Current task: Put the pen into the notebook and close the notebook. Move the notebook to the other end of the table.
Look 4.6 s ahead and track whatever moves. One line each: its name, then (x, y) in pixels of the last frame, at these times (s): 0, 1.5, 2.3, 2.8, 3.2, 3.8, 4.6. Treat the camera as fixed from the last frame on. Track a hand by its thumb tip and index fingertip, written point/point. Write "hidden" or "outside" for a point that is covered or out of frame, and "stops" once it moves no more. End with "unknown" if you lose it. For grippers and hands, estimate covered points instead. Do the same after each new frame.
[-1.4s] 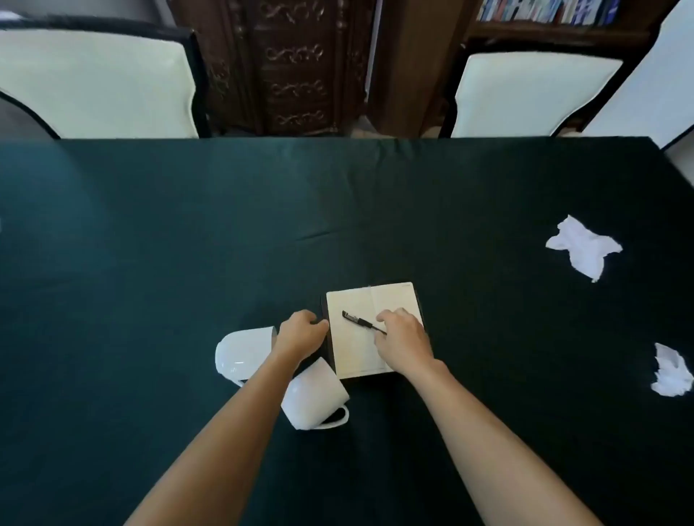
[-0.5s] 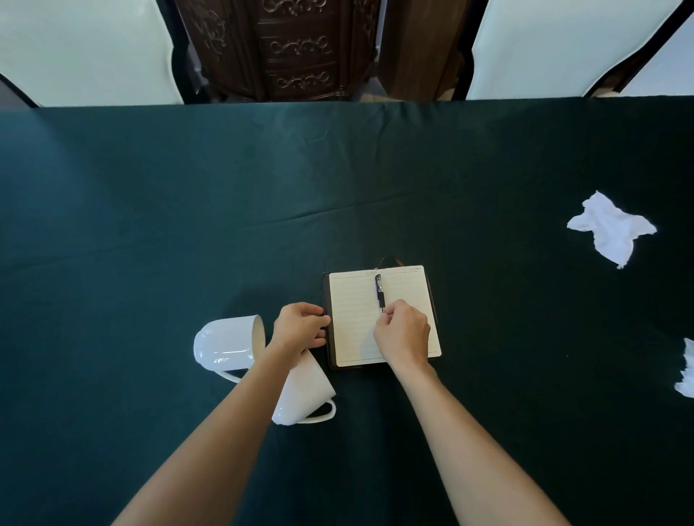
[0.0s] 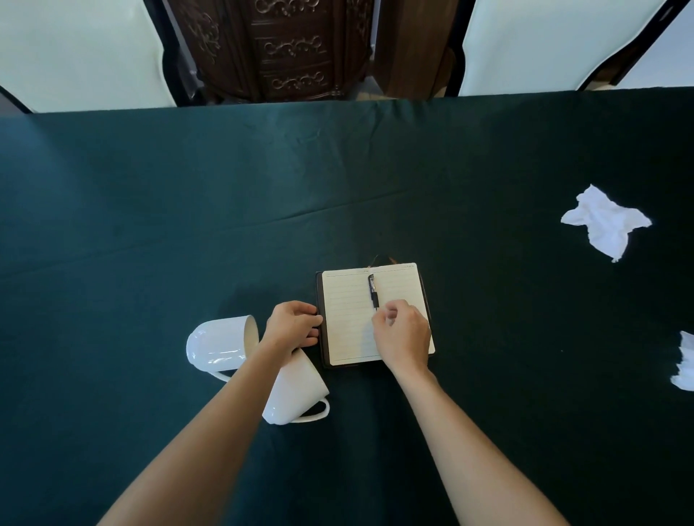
brown notebook: (375, 313) (395, 311) (464, 389) (508, 462) (548, 521) outside hidden
left hand: (319, 319)/(315, 311) (395, 321)/(399, 307) (519, 332)/(505, 297) outside outside outside unknown
right hand: (384, 311)/(385, 312) (423, 315)/(431, 304) (600, 476)/(577, 424) outside outside unknown

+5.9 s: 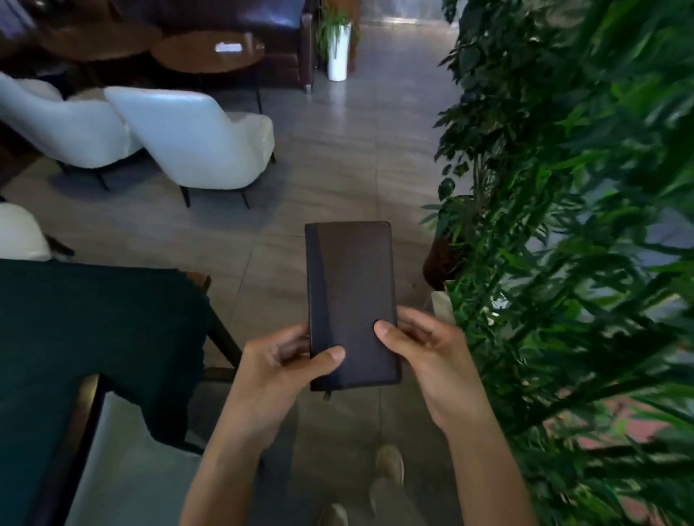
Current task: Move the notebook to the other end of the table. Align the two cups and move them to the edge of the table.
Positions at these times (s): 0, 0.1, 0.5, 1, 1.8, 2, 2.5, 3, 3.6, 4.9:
brown notebook: (352, 305) (343, 279) (296, 197) (194, 203) (47, 264) (45, 280) (94, 304) (95, 304) (97, 299) hidden
left hand: (338, 355)/(336, 322) (330, 322)/(329, 298) (302, 225)/(294, 219) (210, 224)/(201, 224) (61, 277)/(50, 276) (58, 291)/(53, 294) (104, 310)/(100, 329) (107, 313)/(103, 329) (125, 313)/(122, 330) outside
right hand: (378, 324)/(376, 308) (367, 296)/(364, 282) (319, 203)/(314, 192) (220, 203)/(209, 197) (79, 265)/(73, 254) (81, 277)/(61, 271) (118, 295)/(118, 293) (121, 299)/(129, 295) (123, 287)/(125, 276) outside

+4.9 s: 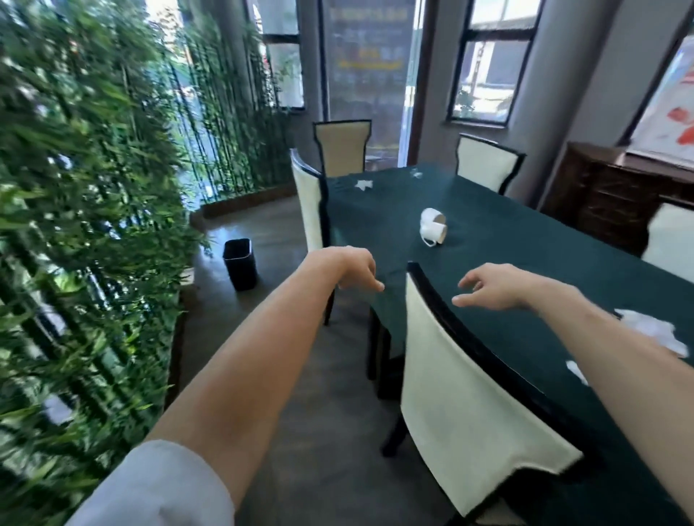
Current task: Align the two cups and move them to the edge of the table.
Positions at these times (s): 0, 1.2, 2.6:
left hand: (383, 289)/(369, 288) (362, 203)/(358, 207) unknown
right hand: (451, 300)/(458, 288) (395, 204)/(402, 207) unknown

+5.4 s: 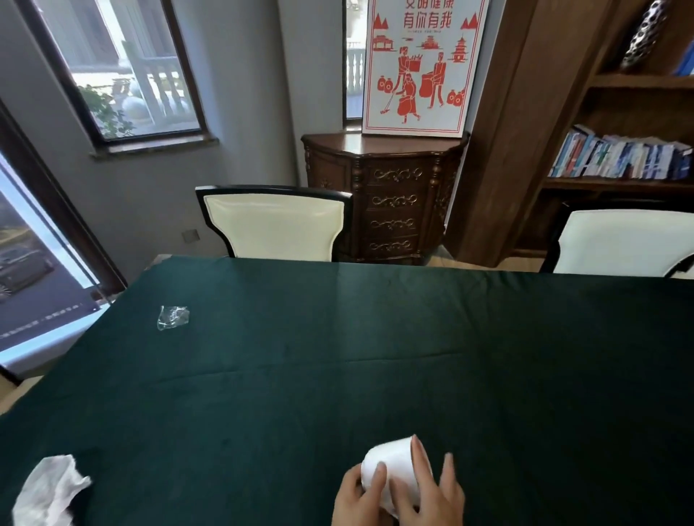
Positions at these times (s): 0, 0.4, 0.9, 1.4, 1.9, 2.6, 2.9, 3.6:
white cup: (395, 471) (450, 510) outside outside outside outside outside outside
left hand: (389, 477)/(382, 476) (418, 483)/(451, 506) outside outside outside outside outside unknown

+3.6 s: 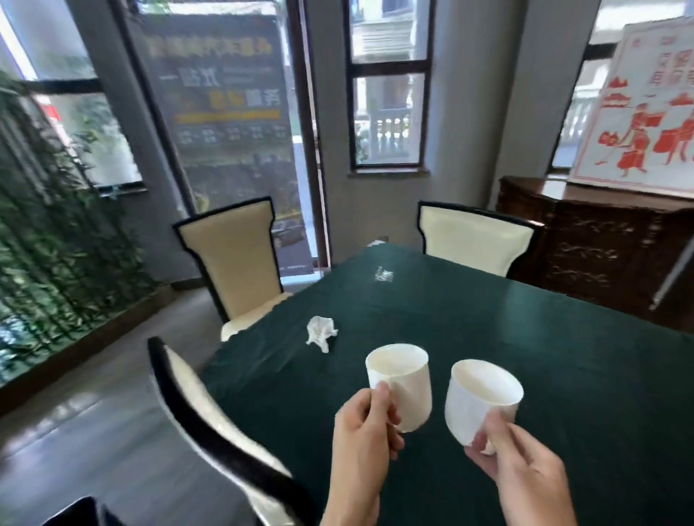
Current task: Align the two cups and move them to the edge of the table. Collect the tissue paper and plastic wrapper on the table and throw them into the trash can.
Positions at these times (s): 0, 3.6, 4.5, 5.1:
white cup: (399, 386) (246, 325) (251, 328) hidden
white cup: (483, 403) (270, 347) (270, 345) hidden
crumpled white tissue: (321, 332) (321, 332) (321, 332) (323, 312)
left hand: (381, 384)/(392, 426) (229, 342)/(227, 336) (300, 304)/(302, 306) (320, 304)/(326, 303)
right hand: (487, 410)/(477, 451) (252, 354)/(246, 359) (319, 339)/(337, 324) (319, 305)/(322, 306)

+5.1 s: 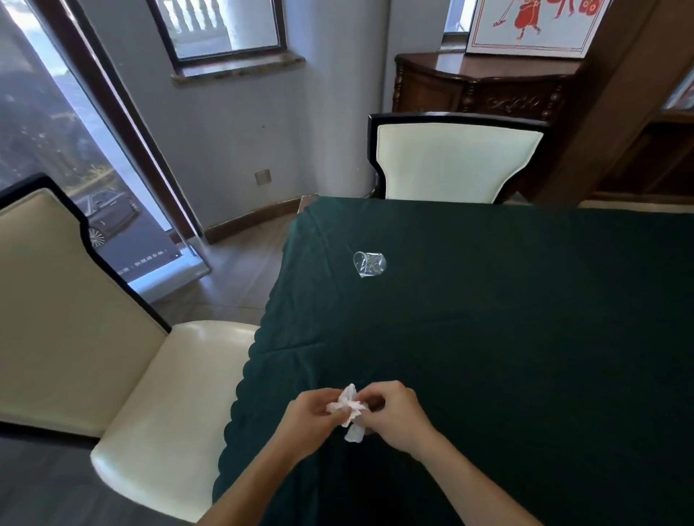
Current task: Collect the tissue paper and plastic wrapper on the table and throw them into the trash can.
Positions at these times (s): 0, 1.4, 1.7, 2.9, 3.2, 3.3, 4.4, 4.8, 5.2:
crumpled white tissue: (350, 411) (361, 355) (361, 354) hidden hidden hidden hidden hidden hidden
clear plastic wrapper: (369, 264) (381, 275) (398, 314) hidden hidden hidden hidden hidden hidden
left hand: (350, 411)/(359, 400) (356, 359)/(364, 354) (356, 357)/(359, 355) unknown
right hand: (350, 415)/(350, 407) (382, 279)/(387, 285) (404, 324)/(404, 335) unknown

